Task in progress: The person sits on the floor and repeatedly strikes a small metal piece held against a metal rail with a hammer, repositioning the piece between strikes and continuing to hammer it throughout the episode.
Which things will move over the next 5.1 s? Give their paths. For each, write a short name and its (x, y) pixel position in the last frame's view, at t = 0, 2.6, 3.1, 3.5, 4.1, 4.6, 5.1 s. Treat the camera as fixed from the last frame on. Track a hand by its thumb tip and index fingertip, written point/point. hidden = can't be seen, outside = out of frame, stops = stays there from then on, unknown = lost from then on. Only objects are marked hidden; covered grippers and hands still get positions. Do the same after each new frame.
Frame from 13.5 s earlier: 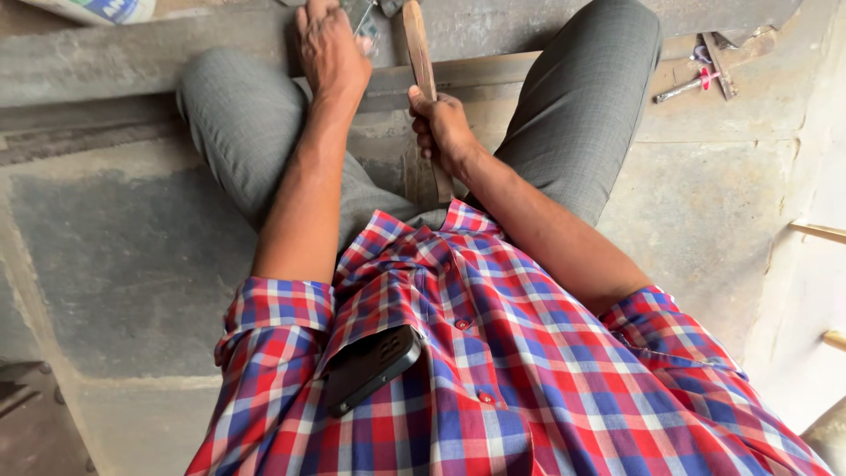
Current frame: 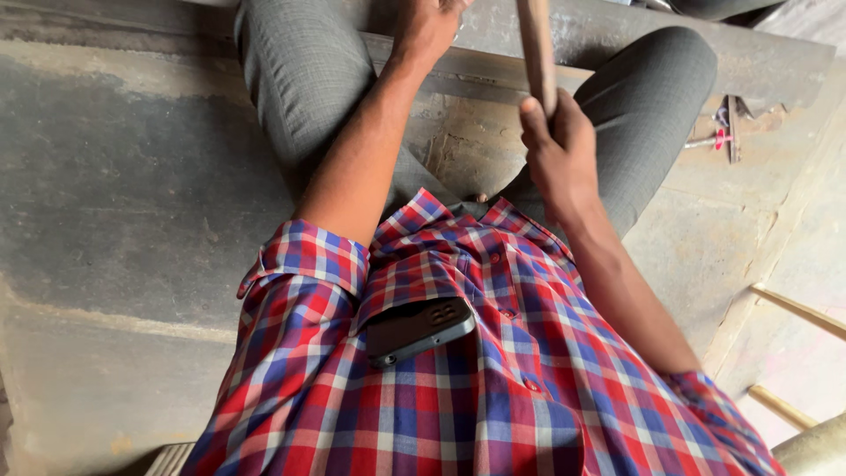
wooden-handled hammer: (537, 46) (569, 86) (559, 89) (553, 77) (542, 84) (547, 87) (562, 82)
right hand: (526, 99)/(527, 113) (558, 143)/(548, 163) (555, 143)/(541, 165) (553, 143)/(539, 155) (545, 138)/(530, 150) (549, 137)/(535, 165) (562, 137)/(544, 162)

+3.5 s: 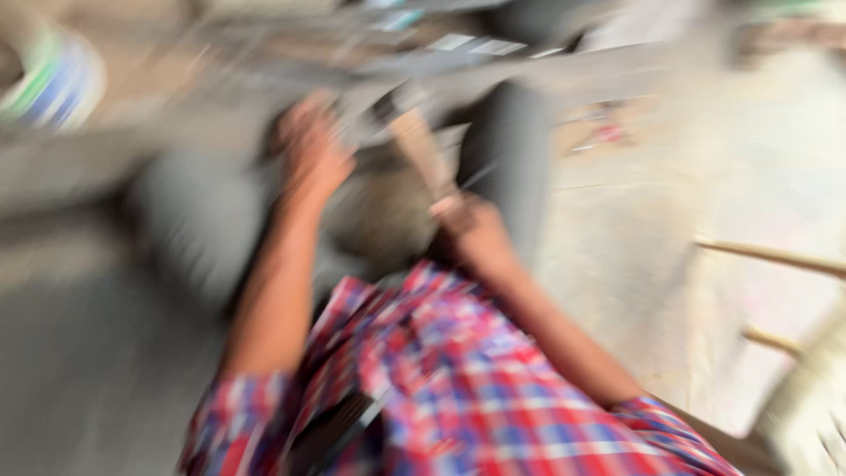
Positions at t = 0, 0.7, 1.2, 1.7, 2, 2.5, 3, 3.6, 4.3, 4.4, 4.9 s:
wooden-handled hammer: (422, 152) (418, 159) (419, 162) (427, 156) (499, 126) (386, 122) (446, 152) (446, 126) (512, 121) (588, 150) (388, 124)
small steel chisel: hidden hidden (294, 89) (324, 98) (335, 100) (340, 103) (322, 96) (332, 98) (329, 93) stops
left hand: (349, 138)/(325, 101) (348, 135)/(320, 103) (315, 97)/(312, 86) (340, 107)/(339, 98) (348, 108)/(342, 97) (342, 106)/(340, 97) (338, 102)/(335, 96) (345, 105)/(339, 95) (343, 102)/(341, 94) stops
right hand: (442, 204)/(438, 215) (437, 200)/(433, 212) (436, 200)/(437, 225) (445, 198)/(442, 221) (486, 205)/(475, 206) (407, 187)/(418, 187) (443, 207)/(446, 215) (416, 173)/(427, 175) (487, 203)/(472, 193) (512, 218)/(490, 200) (407, 185)/(418, 190)

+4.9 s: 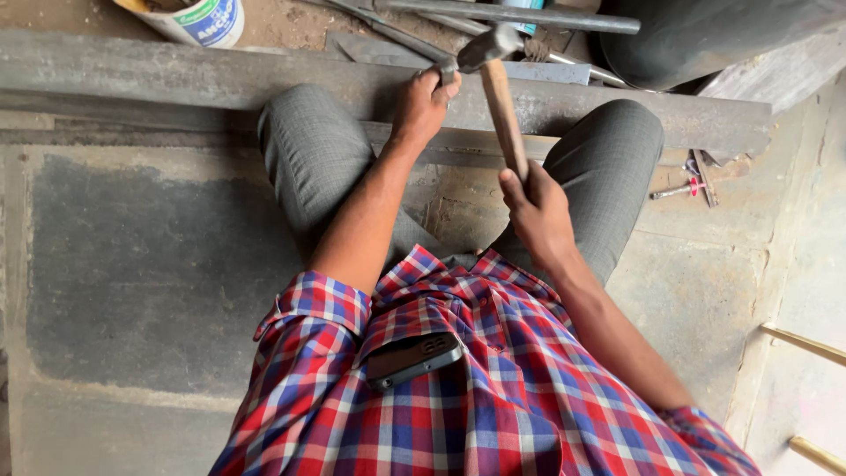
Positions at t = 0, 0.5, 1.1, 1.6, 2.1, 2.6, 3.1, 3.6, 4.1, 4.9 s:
wooden-handled hammer: (502, 111) (562, 131) (498, 127) (552, 131) (510, 113) (536, 137) (660, 166) (539, 117) (673, 146) (524, 135)
right hand: (502, 173)/(508, 181) (545, 191)/(539, 196) (501, 182)/(514, 189) (541, 195)/(535, 202) (516, 166)/(528, 169) (525, 187)/(524, 197) (558, 174)/(554, 184) (529, 174)/(530, 191) (605, 206)/(586, 200) (524, 191)/(521, 206)

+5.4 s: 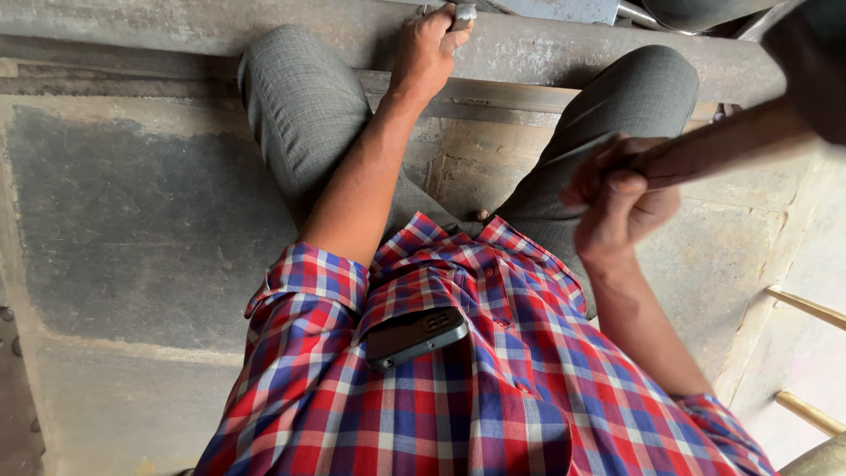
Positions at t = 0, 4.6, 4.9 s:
wooden-handled hammer: (727, 139) (557, 75) (621, 85)
left hand: (466, 31)/(465, 23) (456, 27)/(448, 29) unknown
right hand: (614, 174)/(600, 159) (542, 126)/(541, 145) (595, 154)/(576, 165)

